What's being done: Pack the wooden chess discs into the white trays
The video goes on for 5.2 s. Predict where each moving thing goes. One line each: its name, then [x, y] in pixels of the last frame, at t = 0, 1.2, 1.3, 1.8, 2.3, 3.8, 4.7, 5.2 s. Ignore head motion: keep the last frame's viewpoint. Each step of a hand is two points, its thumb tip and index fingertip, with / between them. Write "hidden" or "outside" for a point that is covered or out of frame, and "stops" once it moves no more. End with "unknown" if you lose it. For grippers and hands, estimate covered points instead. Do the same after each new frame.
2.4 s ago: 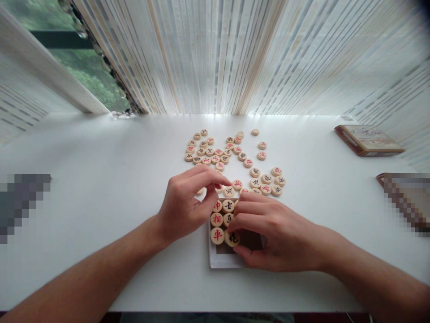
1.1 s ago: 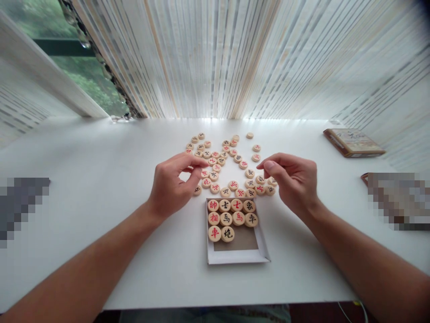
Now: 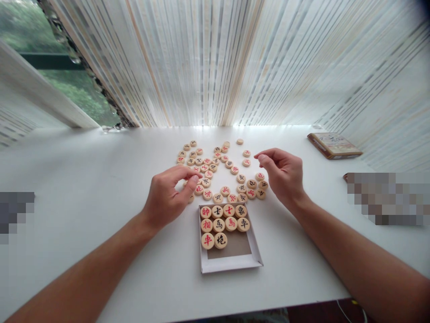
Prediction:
wooden disc with red cannon character: [234, 170] [234, 170] [234, 170] [234, 170] [234, 170] [255, 156] [225, 196] [225, 198]
left hand: [197, 177]/[201, 181] [198, 179]/[203, 183] [198, 179]/[203, 183] [198, 179]/[202, 180] [195, 179]/[201, 180] [195, 179]/[198, 171] [225, 199]/[228, 194] [225, 200]/[227, 197]
right hand: [260, 156]/[255, 162] [254, 161]/[251, 167] [254, 161]/[251, 167] [254, 157]/[249, 166] [253, 157]/[249, 169] [250, 156]/[254, 156] [226, 207]/[223, 192] [223, 209]/[226, 198]

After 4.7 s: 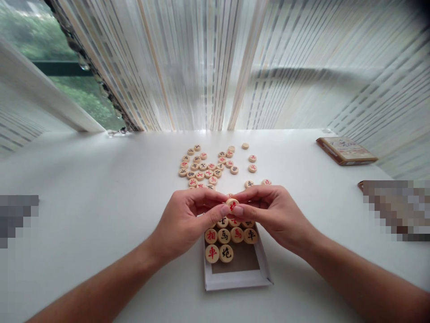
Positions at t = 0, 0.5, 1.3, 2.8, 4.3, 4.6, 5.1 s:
left hand: [232, 208]/[234, 202] [232, 210]/[234, 206] [233, 205]/[233, 191] [236, 213]/[238, 197] [237, 222]/[240, 203] [234, 217]/[239, 202] [230, 212]/[232, 199]
right hand: [233, 218]/[229, 201] [230, 221]/[233, 208] [235, 203]/[229, 190] [233, 216]/[222, 199] [237, 218]/[221, 209] [236, 210]/[221, 207] [235, 207]/[231, 199]

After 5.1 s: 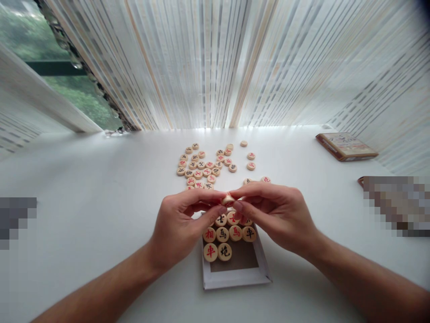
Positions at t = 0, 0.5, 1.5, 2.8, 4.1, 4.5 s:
wooden disc with red cannon character: [228, 200] [229, 202] [230, 204] [232, 213] [228, 207] [231, 214]
left hand: [228, 211]/[230, 198] [229, 212]/[229, 195] [232, 216]/[232, 195] [235, 223]/[236, 206] [221, 210]/[227, 210] [224, 216]/[229, 218]
right hand: [233, 206]/[228, 197] [232, 203]/[225, 194] [230, 208]/[225, 213] [229, 231]/[229, 221] [226, 228]/[221, 208] [229, 220]/[222, 215]

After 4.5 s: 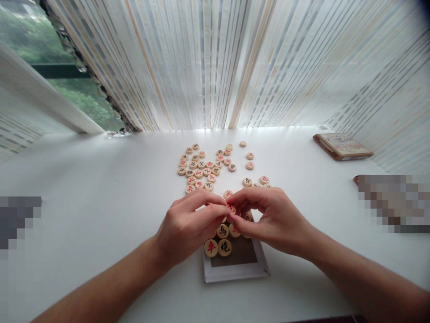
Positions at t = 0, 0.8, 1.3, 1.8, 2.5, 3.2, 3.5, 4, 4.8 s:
wooden disc with red cannon character: [230, 211] [244, 253] [245, 259] [238, 249] stops
wooden disc with red cannon character: hidden hidden hidden hidden hidden [201, 195] [199, 194] [208, 194] [221, 199]
left hand: [224, 213]/[229, 215] [212, 199]/[221, 202] [213, 198]/[222, 204] [213, 198]/[222, 204] [213, 199]/[223, 204] [200, 193]/[202, 193] [203, 196]/[203, 194] [209, 198]/[208, 193] [222, 206]/[224, 194]
right hand: [228, 217]/[222, 212] [247, 251]/[247, 262] [249, 262]/[247, 275] [240, 252]/[243, 258] [238, 249]/[240, 254] [238, 206]/[250, 220] [224, 186]/[233, 197] [231, 194]/[228, 190] [218, 212]/[221, 199]

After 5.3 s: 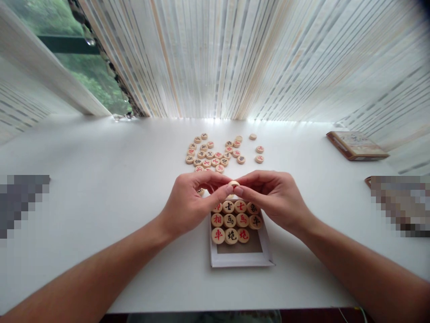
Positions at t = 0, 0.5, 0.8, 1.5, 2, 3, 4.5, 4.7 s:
left hand: [236, 188]/[236, 185] [235, 189]/[240, 183] [237, 191]/[242, 179] [241, 190]/[240, 177] [241, 203]/[251, 185] [240, 201]/[251, 184] [235, 188]/[235, 173] [238, 190]/[236, 172]
right hand: [230, 199]/[230, 185] [229, 195]/[229, 184] [230, 192]/[229, 183] [233, 194]/[228, 180] [229, 201]/[237, 196] [229, 207]/[237, 197] [236, 193]/[234, 172] [237, 194]/[232, 173]

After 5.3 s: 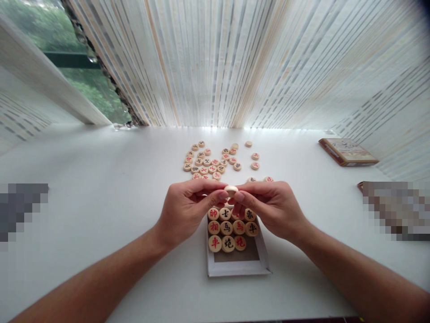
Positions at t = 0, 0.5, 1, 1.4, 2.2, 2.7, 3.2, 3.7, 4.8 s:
wooden disc with red cannon character: [231, 191] [231, 194] [235, 202] [233, 196] [235, 203] [235, 204] [235, 198] [231, 197] [230, 199]
left hand: [230, 198]/[232, 188] [235, 207]/[235, 186] [237, 212]/[248, 199] [236, 208]/[241, 191] [236, 211]/[246, 197] [238, 213]/[247, 201] [236, 206]/[238, 190] [227, 200]/[231, 201] [230, 198]/[227, 189]
right hand: [229, 201]/[223, 198] [226, 210]/[226, 200] [230, 206]/[238, 213] [232, 203]/[228, 204] [229, 214]/[236, 211] [231, 206]/[239, 215] [235, 190]/[232, 205] [225, 210]/[222, 196] [232, 204]/[227, 197]

